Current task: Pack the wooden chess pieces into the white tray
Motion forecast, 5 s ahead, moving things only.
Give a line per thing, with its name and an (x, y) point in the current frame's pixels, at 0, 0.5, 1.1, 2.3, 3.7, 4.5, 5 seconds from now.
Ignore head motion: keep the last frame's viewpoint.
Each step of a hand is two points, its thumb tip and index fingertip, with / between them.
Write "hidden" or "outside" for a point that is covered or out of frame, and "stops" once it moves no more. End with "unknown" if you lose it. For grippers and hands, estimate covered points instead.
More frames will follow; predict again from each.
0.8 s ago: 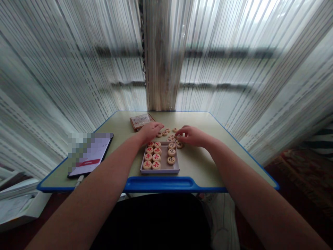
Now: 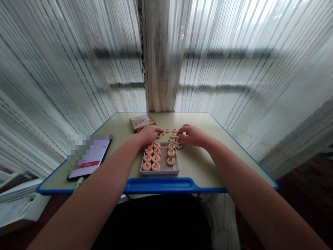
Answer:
round wooden chess piece with black character: (163, 134) (163, 134) (158, 134) (170, 127) (164, 156) (167, 157) (172, 159)
left hand: (158, 133)/(164, 132) (159, 132)/(165, 132) (159, 131)/(158, 131) (171, 130)/(170, 124) (171, 130)/(168, 131) stops
right hand: (181, 136)/(177, 135) (185, 143)/(181, 143) (176, 147)/(174, 144) (173, 134)/(172, 127) (170, 163)/(164, 156) (166, 160)/(167, 156) (170, 165)/(174, 158)

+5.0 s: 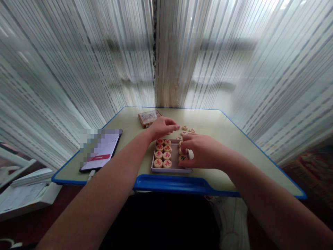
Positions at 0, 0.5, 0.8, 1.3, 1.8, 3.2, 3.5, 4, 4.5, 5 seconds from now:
left hand: (180, 127)/(178, 129) (181, 128)/(178, 130) (180, 127)/(177, 129) (172, 126)/(171, 128) (169, 130)/(171, 128) (174, 134)/(174, 131) (174, 134)/(175, 131) (174, 134)/(174, 132) (173, 134)/(174, 131) (171, 131)/(172, 129)
right hand: (181, 164)/(186, 157) (185, 161)/(182, 157) (184, 160)/(183, 157) (194, 128)/(191, 127) (187, 130)/(183, 127) (189, 131)/(183, 130) (189, 130)/(184, 128) (189, 131)/(184, 131) (187, 133)/(183, 133) (190, 132)/(186, 126)

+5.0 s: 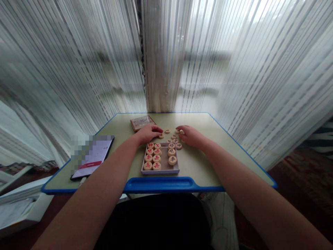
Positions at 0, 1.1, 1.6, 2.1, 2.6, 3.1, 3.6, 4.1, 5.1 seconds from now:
left hand: (161, 134)/(163, 132) (162, 134)/(164, 133) (163, 134)/(165, 133) (168, 131)/(169, 132) (169, 132)/(169, 135) (169, 133)/(170, 134) (168, 132)/(169, 134) (167, 134)/(171, 134) (164, 139)/(166, 135)
right hand: (180, 134)/(176, 129) (177, 135)/(175, 134) (177, 135)/(173, 135) (176, 136)/(172, 134) (175, 135)/(171, 134) (175, 135)/(172, 135) (178, 135)/(177, 133) (176, 135)/(173, 134) (178, 136)/(174, 132)

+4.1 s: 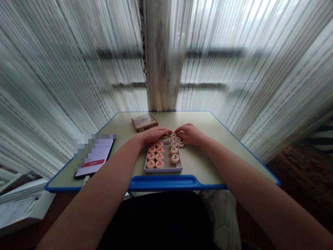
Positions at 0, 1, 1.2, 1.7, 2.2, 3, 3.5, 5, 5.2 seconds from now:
right hand: (178, 133)/(175, 132) (180, 134)/(176, 130) (178, 134)/(174, 132) (177, 134)/(173, 135) (183, 137)/(178, 134) (192, 140)/(185, 136) (191, 135)/(186, 132) (191, 129)/(185, 126) (196, 130)/(192, 126)

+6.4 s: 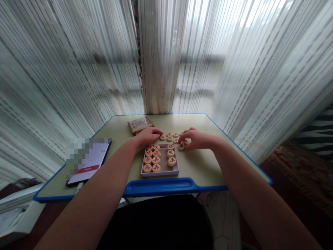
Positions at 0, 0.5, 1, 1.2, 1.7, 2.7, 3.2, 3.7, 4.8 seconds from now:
round wooden chess piece with black character: (181, 147) (183, 154) (183, 153) (182, 152) (174, 165) stops
right hand: (185, 148)/(178, 144) (186, 153)/(181, 148) (186, 155)/(182, 151) (183, 154)/(182, 151) (179, 168)/(175, 161) (176, 172)/(174, 165) (178, 173)/(170, 166) (177, 172)/(169, 168) (176, 170)/(170, 169)

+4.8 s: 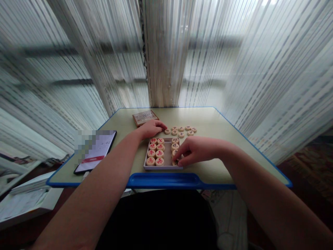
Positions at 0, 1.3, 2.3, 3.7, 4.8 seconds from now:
right hand: (180, 165)/(174, 164) (179, 158)/(174, 157) (187, 122)/(186, 126) (187, 131)/(179, 127) (180, 146)/(174, 139)

